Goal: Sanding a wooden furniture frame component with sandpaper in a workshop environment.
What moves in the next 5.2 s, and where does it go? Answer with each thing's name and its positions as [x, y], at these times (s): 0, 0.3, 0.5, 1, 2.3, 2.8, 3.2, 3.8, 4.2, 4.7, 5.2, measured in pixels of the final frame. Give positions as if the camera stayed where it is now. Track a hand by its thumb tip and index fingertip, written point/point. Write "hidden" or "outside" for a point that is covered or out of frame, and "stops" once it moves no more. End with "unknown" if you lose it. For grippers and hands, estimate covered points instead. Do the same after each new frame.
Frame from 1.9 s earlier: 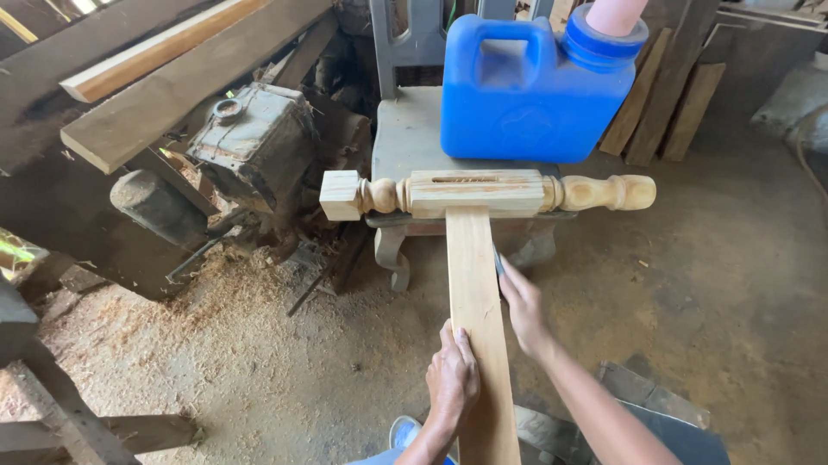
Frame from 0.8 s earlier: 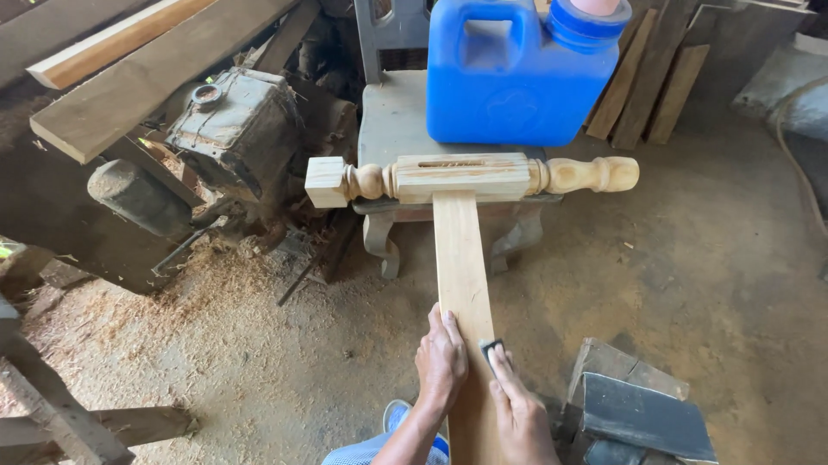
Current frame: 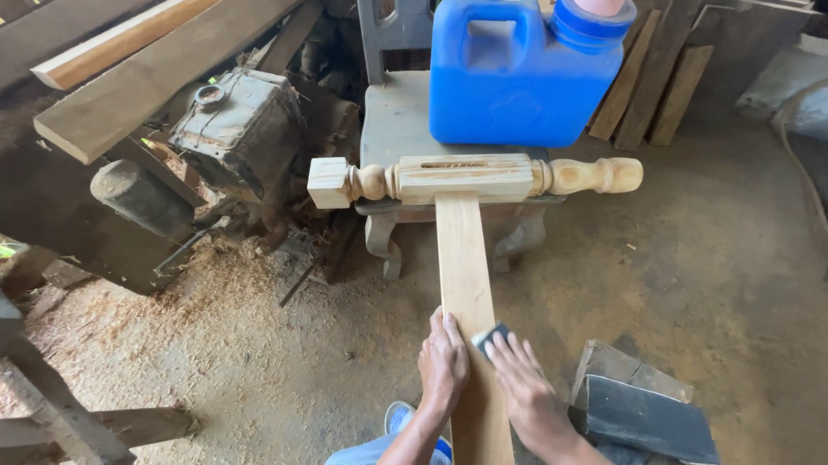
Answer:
small dark sandpaper piece: [490, 340] [469, 209] [473, 239] [470, 213] [586, 322] [611, 367] [519, 365] [450, 232] [456, 272] [454, 206] [479, 335]
left hand: [447, 318]/[447, 314] [448, 317]/[449, 312] [446, 322]/[442, 314] [447, 319]/[441, 309] [445, 316]/[441, 307] [439, 317]/[431, 301] [440, 315]/[431, 303] [438, 318]/[429, 302] stops
right hand: [500, 371]/[489, 343] [469, 230]/[460, 215] [479, 260]/[464, 243] [474, 231]/[463, 217] [599, 335]/[593, 308] [632, 385]/[624, 356] [538, 387]/[533, 370] [468, 251]/[445, 232] [474, 292]/[454, 270] [463, 225]/[449, 208] [491, 369]/[471, 336]

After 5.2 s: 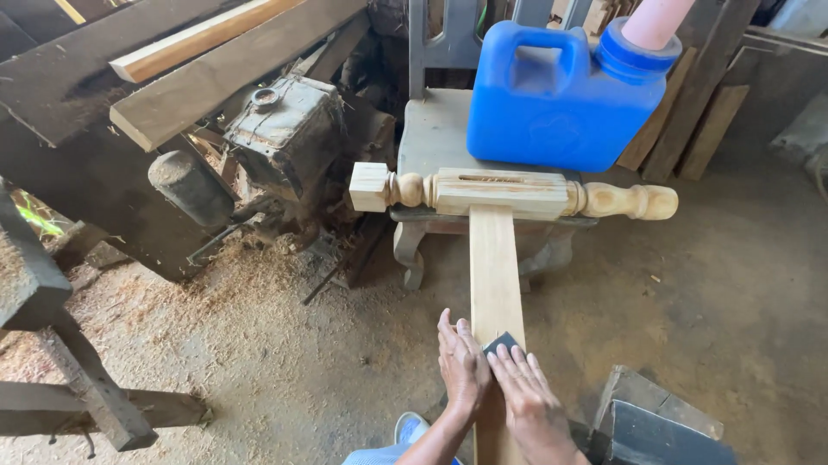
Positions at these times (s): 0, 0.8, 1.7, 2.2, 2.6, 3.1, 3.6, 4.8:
small dark sandpaper piece: [501, 347] [496, 319] [482, 294] [480, 257] [489, 254] [502, 307] [501, 217] [509, 207]
right hand: [511, 382]/[493, 348] [505, 350]/[486, 321] [499, 320]/[475, 294] [485, 289]/[475, 262] [495, 286]/[482, 257] [503, 340]/[496, 304] [497, 240]/[498, 223] [515, 232]/[512, 211]

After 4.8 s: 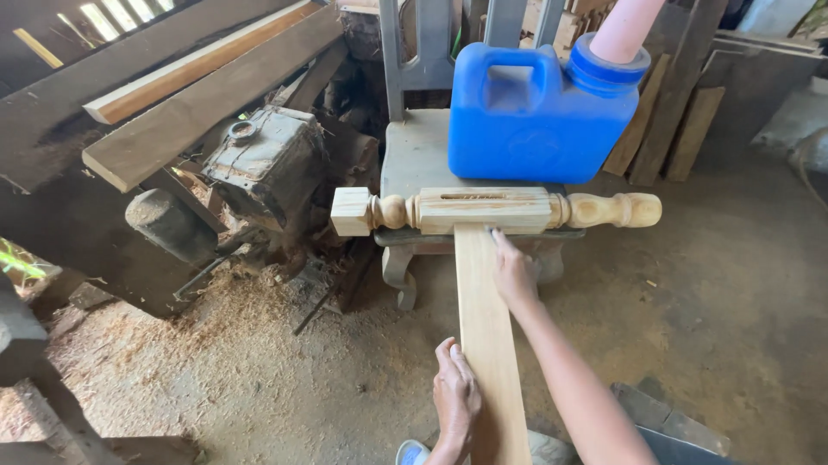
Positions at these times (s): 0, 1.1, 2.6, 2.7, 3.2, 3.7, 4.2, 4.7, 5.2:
small dark sandpaper piece: [493, 231] [500, 273] [485, 231] [482, 226] [470, 297] [475, 315] [471, 233] [513, 391] [478, 371]
left hand: [454, 353]/[453, 343] [458, 355]/[458, 346] [454, 354]/[454, 341] [454, 353]/[453, 340] [454, 357]/[448, 342] [451, 354]/[443, 340] [450, 360]/[441, 340] [437, 350]/[434, 341] [390, 445]/[397, 402]
right hand: [501, 256]/[496, 235] [510, 295]/[498, 272] [489, 254]/[477, 235] [487, 257]/[478, 235] [484, 321]/[463, 295] [494, 344]/[467, 315] [479, 257]/[463, 236] [528, 411]/[516, 384] [513, 378]/[514, 346]

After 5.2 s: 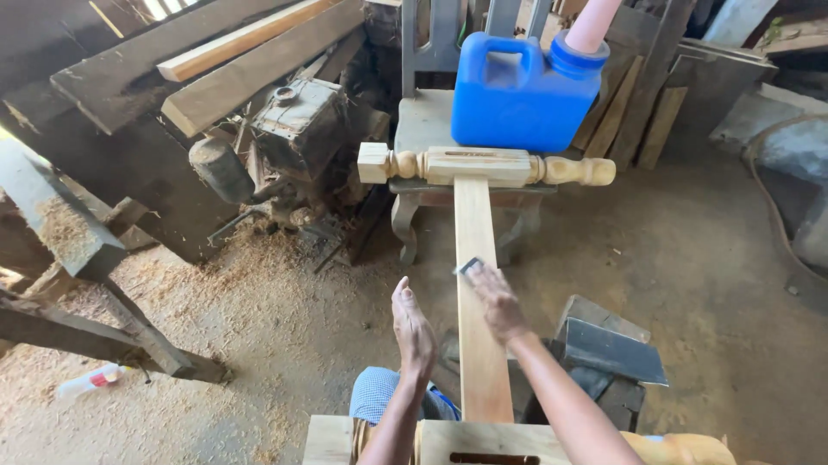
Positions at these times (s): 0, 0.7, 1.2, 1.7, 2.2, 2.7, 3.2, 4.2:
small dark sandpaper piece: [467, 267] [506, 265] [528, 291] [520, 311] [494, 305] [401, 334] [398, 347] [406, 356]
left hand: [404, 295]/[407, 281] [418, 317]/[429, 295] unknown
right hand: [492, 271]/[494, 249] [526, 271]/[514, 256] [550, 290]/[544, 289] [536, 320]/[523, 316] [499, 321]/[493, 327] [703, 189]/outside [440, 265]/[427, 270] [508, 448]/[534, 441]

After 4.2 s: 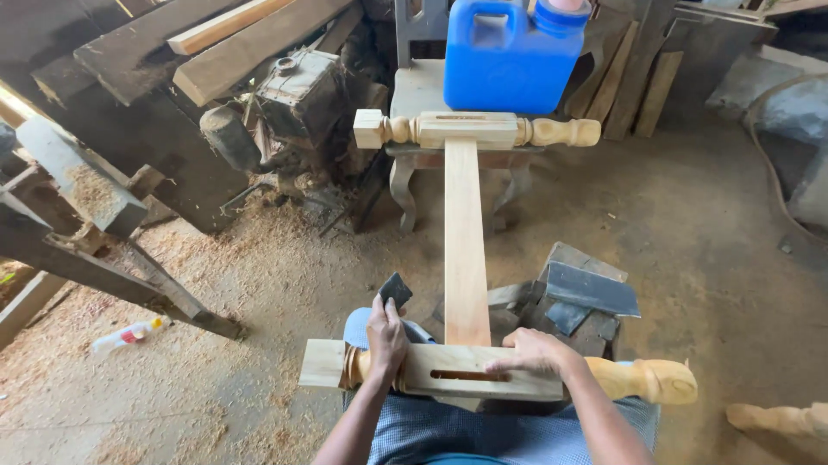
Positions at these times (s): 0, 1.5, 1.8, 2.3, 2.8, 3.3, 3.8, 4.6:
small dark sandpaper piece: [395, 292] [450, 308] [454, 320] [459, 282] [457, 248] [458, 246] [455, 313] [462, 313]
left hand: [389, 302]/[394, 293] [444, 340]/[463, 306] [460, 346]/[464, 315] [461, 307]/[469, 277] [453, 273]/[468, 248] [459, 264]/[467, 244] [448, 328]/[465, 303] [451, 332]/[472, 304]
right hand: [488, 369]/[514, 367] [493, 321]/[493, 302] [495, 321]/[494, 304] [491, 327]/[494, 320] [502, 320]/[502, 312] [503, 321]/[502, 315] [507, 321]/[506, 316] [509, 319]/[507, 316]

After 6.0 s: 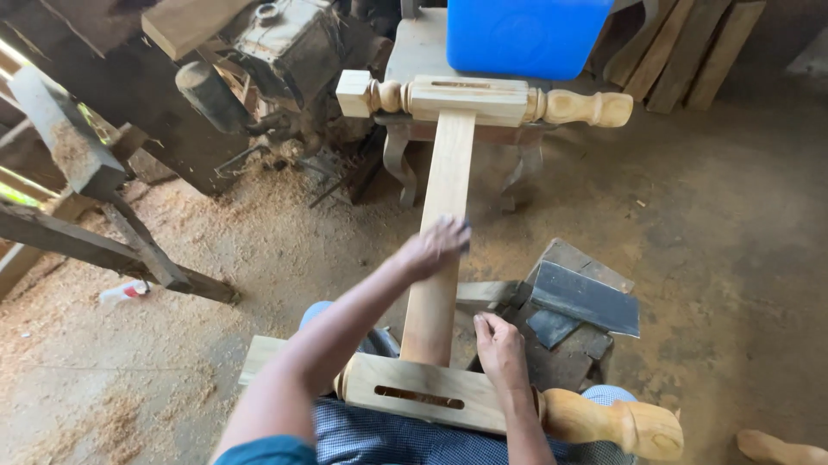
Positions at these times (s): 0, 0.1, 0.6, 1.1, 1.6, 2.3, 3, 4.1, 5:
small dark sandpaper piece: [457, 234] [448, 289] [461, 196] [431, 293] [427, 258] [425, 224] [430, 193] [413, 302] [425, 256]
left hand: [447, 241]/[463, 228] [434, 298]/[460, 282] [451, 211]/[470, 197] [423, 315]/[441, 288] [424, 273]/[438, 251] [426, 235]/[434, 216] [434, 210]/[438, 191] [405, 319]/[425, 293] [417, 272]/[437, 248]

